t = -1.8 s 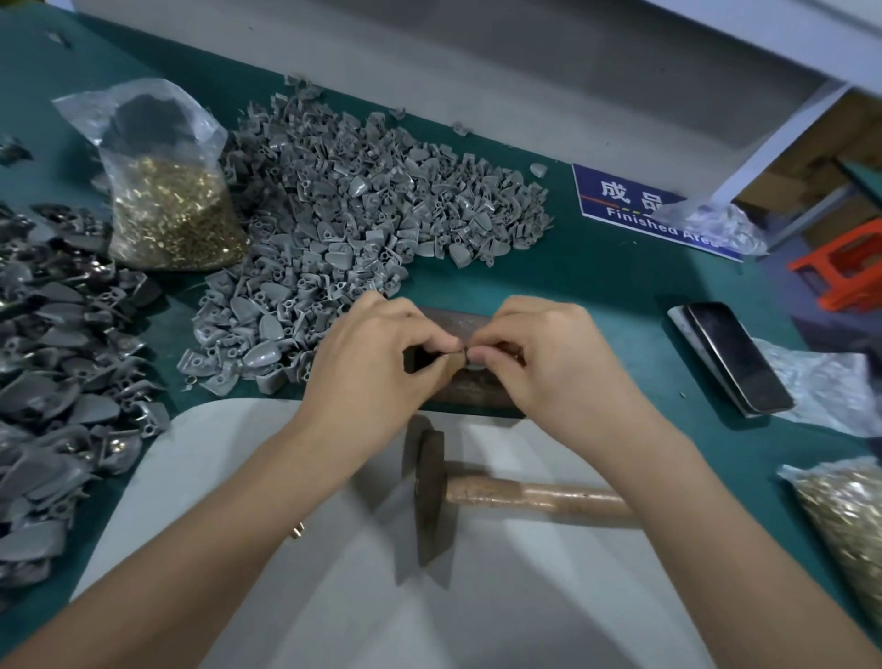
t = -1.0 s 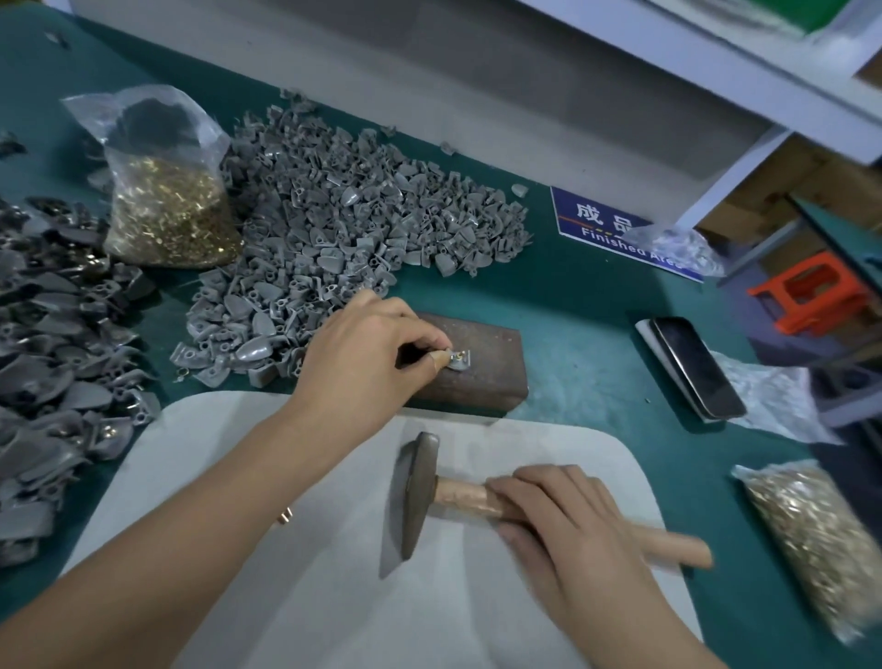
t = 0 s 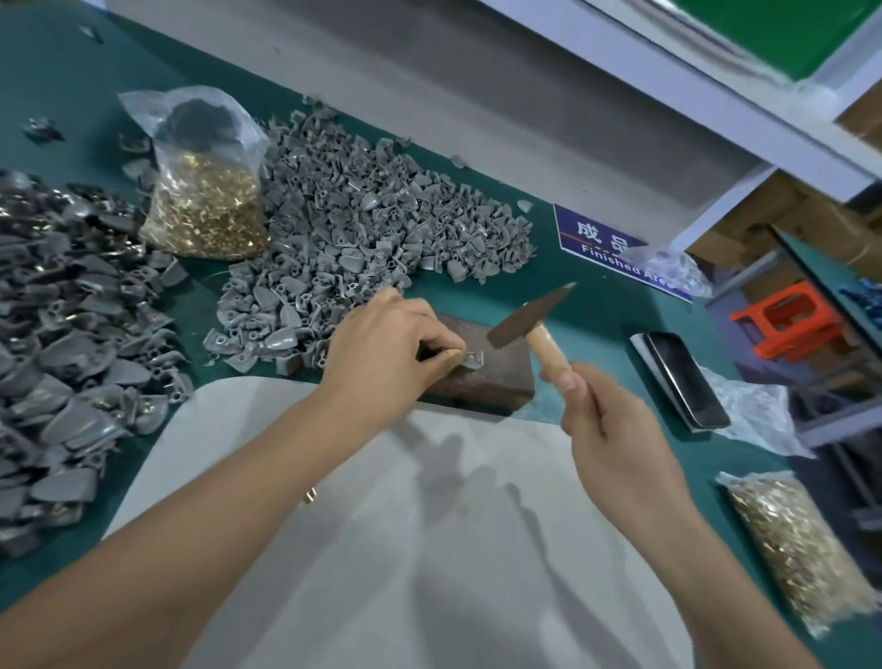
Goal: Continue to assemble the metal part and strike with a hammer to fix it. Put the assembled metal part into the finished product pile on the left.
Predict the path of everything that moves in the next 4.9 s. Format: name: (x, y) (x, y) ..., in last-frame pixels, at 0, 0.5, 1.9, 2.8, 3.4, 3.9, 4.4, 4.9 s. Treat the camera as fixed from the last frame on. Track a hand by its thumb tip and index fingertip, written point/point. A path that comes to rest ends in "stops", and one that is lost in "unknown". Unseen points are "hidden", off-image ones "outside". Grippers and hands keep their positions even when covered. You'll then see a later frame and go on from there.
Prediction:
hammer with wooden handle: (571, 383) (578, 386) (533, 500) stops
small grey metal part: (471, 359) (471, 361) (39, 320) hidden hidden hidden hidden hidden
small grey metal part: hidden hidden hidden hidden hidden (385, 346) (480, 330) (450, 353)
small brass rivet: hidden hidden hidden hidden (296, 493) (466, 364) (513, 342) hidden
left hand: (467, 349)/(468, 346) (466, 349)/(465, 350) (6, 331)/(13, 308) (267, 394)/(288, 382) (348, 361)/(363, 356) (388, 352)/(386, 344) (477, 336)/(479, 330) (466, 365)/(464, 352)
right hand: (574, 375)/(552, 400) (579, 367)/(554, 380) (68, 315)/(45, 317) (353, 454)/(343, 454) (291, 481)/(303, 460) (465, 371)/(464, 360) (520, 350)/(513, 343) (493, 367)/(488, 353)

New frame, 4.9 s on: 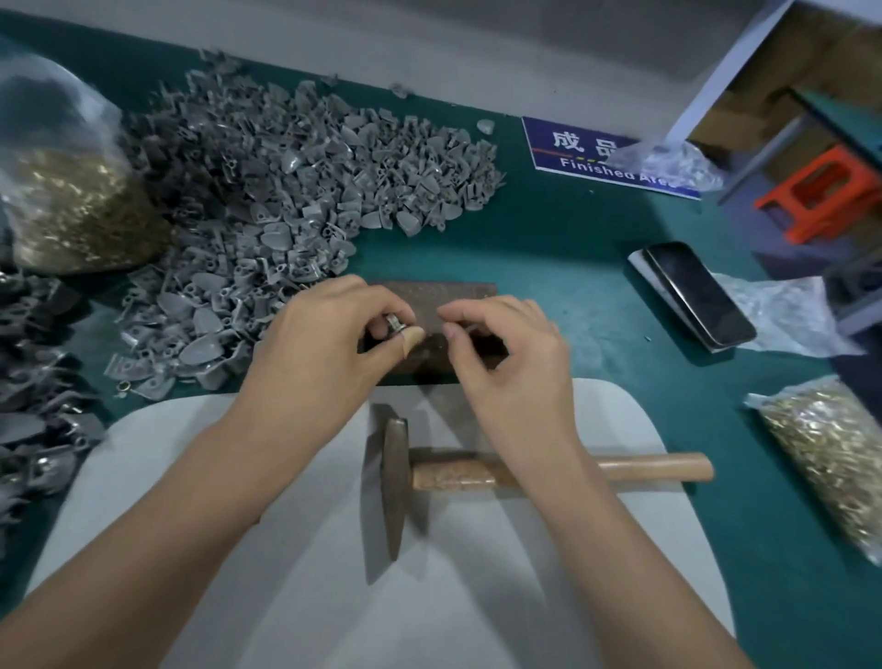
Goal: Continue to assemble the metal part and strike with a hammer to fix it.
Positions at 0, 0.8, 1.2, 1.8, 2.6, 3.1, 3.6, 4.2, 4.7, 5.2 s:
small grey metal part: (397, 326) (406, 339) (405, 323) (415, 323) stops
left hand: (418, 335)/(413, 320) (436, 353)/(418, 323) (413, 330)/(401, 301) (409, 322)/(414, 307) (409, 320)/(410, 304) (411, 319)/(413, 305) (409, 319)/(414, 304) (407, 323)/(412, 310) stops
right hand: (453, 330)/(443, 315) (459, 311)/(467, 322) (453, 326)/(447, 317) (423, 319)/(417, 319) (427, 321)/(418, 328) (422, 316)/(413, 327) (421, 315)/(408, 311) (417, 317)/(406, 315) (423, 318)/(417, 324) (418, 315)/(410, 327)

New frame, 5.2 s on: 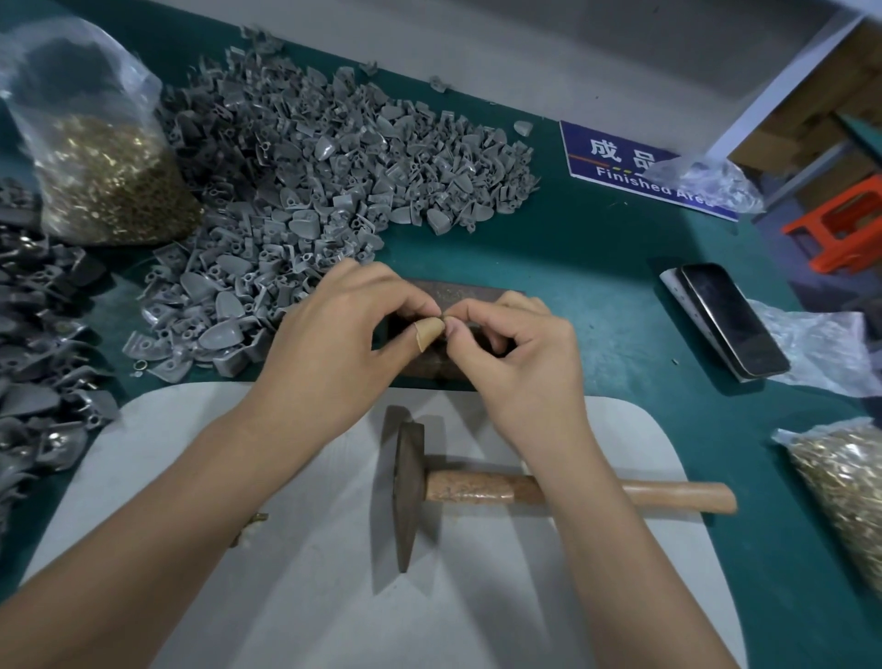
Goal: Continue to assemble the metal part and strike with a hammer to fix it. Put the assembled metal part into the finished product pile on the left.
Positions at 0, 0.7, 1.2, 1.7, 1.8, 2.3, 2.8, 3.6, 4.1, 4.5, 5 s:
hammer with wooden handle: (537, 490) (537, 490) (556, 509) (573, 408) (587, 397) (604, 373) (589, 383) (576, 485) (556, 507) stops
small grey metal part: (444, 324) (446, 326) (449, 334) (445, 332) (448, 332) (450, 333) (449, 328) (450, 331) (448, 346) (35, 383) outside
left hand: (439, 323)/(437, 317) (439, 316)/(432, 310) (434, 319)/(434, 312) (431, 316)/(435, 316) (436, 318)/(437, 318) (434, 316)/(438, 322) (432, 316)/(439, 314) (437, 315)/(441, 313) (430, 337)/(433, 332) (3, 395)/(17, 372) outside
right hand: (448, 319)/(438, 332) (456, 323)/(447, 307) (544, 503)/(539, 480) (566, 403)/(548, 397) (574, 383)/(557, 366) (602, 366)/(586, 368) (587, 371)/(573, 382) (548, 487)/(542, 448) (493, 451)/(510, 388) (81, 375)/(56, 365) outside

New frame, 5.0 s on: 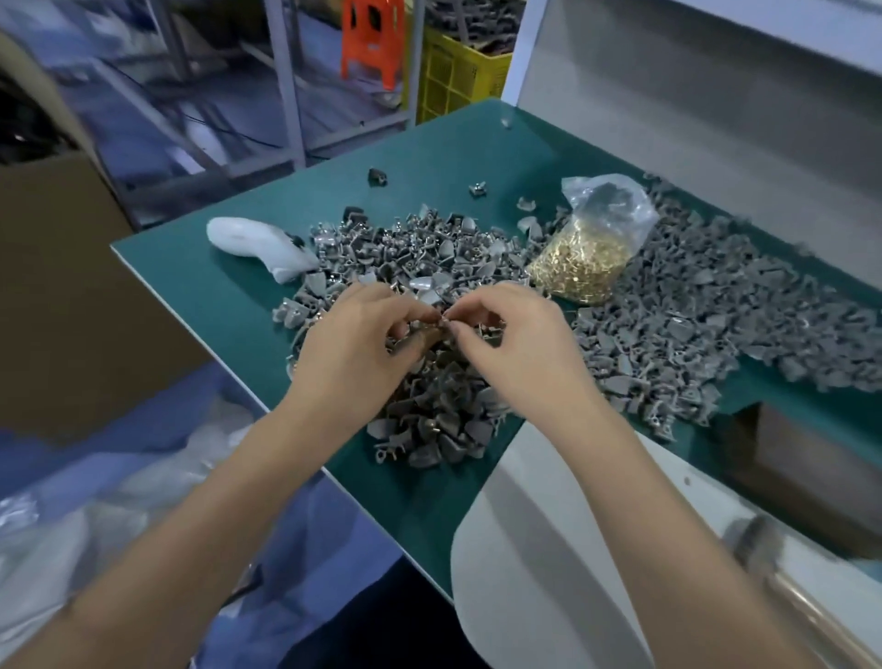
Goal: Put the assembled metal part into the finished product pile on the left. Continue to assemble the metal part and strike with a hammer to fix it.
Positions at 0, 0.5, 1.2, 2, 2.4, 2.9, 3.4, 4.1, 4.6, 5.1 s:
small grey metal part: hidden hidden hidden hidden (680, 441) (706, 431) (704, 380) (829, 467) (813, 461) (820, 464)
left hand: (428, 334)/(435, 314) (590, 389)/(576, 393) (659, 422)/(670, 424) (663, 418)/(684, 408) (678, 428)/(685, 427) (706, 419)/(702, 421) (696, 373)/(705, 368) (826, 461)/(824, 454) (810, 455)/(809, 443) (814, 460)/(814, 451)
right hand: (453, 322)/(446, 316) (648, 451)/(639, 447) (629, 521)/(624, 516) (713, 500)/(730, 497) (876, 476)/(853, 458) (773, 489)/(753, 472) (744, 510)/(709, 454) outside (818, 456)/(816, 443) (819, 455)/(825, 455)

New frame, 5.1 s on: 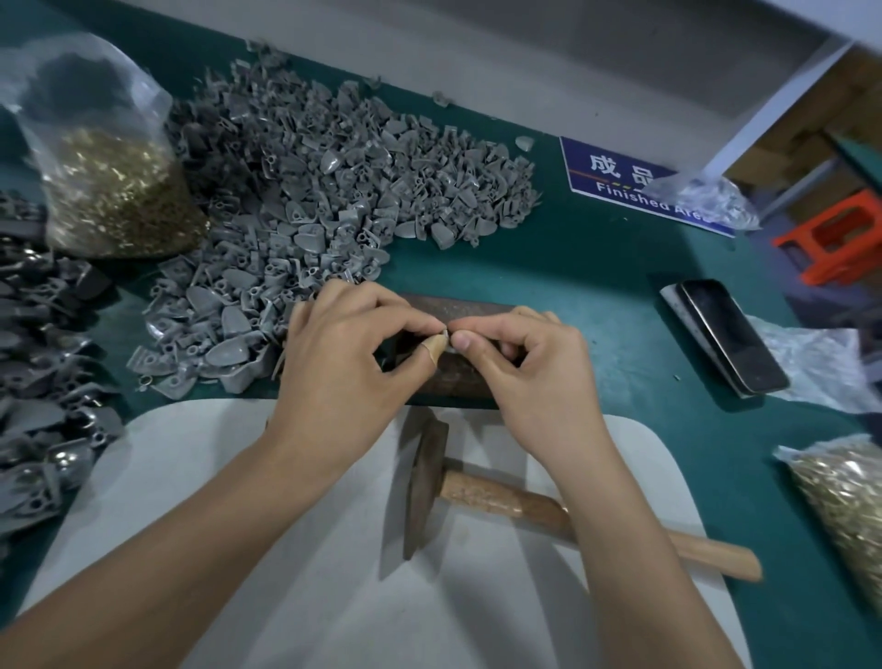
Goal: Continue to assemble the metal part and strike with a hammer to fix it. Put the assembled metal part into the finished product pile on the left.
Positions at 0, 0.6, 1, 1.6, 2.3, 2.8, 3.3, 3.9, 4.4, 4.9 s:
hammer with wooden handle: (554, 515) (554, 515) (554, 515) (554, 515) (584, 509) (623, 384) (630, 386) (611, 400) (633, 441) (571, 503)
small grey metal part: (451, 341) (452, 342) (449, 338) (450, 341) (457, 343) (458, 344) (459, 343) (458, 344) (457, 345) (468, 336)
right hand: (452, 329)/(444, 333) (464, 332)/(456, 335) (462, 326)/(456, 332) (463, 331)/(453, 343) (517, 507)/(504, 482) (568, 338)/(546, 311) (575, 334)/(568, 302) (565, 342)/(547, 311) (577, 385)/(564, 351) (504, 489)/(492, 459)

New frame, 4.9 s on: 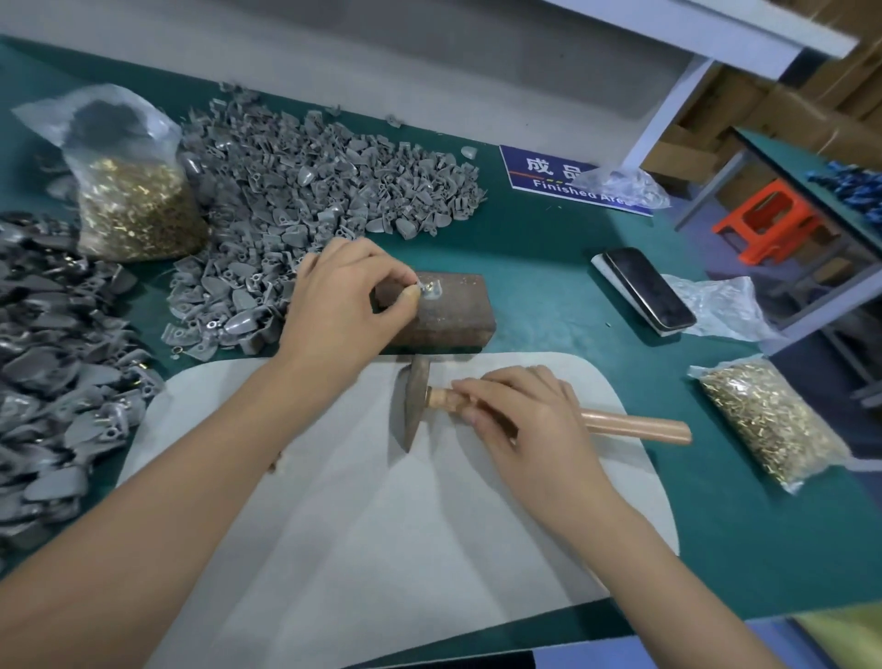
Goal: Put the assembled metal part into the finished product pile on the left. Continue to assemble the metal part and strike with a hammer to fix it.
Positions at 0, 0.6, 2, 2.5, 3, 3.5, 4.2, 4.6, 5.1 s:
small grey metal part: (430, 290) (294, 283) hidden hidden hidden hidden hidden hidden hidden
small grey metal part: hidden hidden hidden hidden (305, 326) (303, 327) (303, 327) (302, 328) (404, 290)
left hand: (416, 288)/(415, 287) (277, 290)/(276, 279) (90, 339)/(91, 330) (304, 354)/(297, 321) (281, 326)/(276, 318) (283, 324)/(286, 308) (287, 326)/(288, 308) (295, 333)/(294, 312) (391, 290)/(397, 282)
right hand: (472, 407)/(460, 385) (315, 289)/(299, 273) (181, 315)/(161, 315) (345, 345)/(331, 341) (318, 386)/(306, 382) (277, 437)/(261, 399) (274, 441)/(271, 439) (321, 373)/(320, 369) (441, 286)/(436, 266)

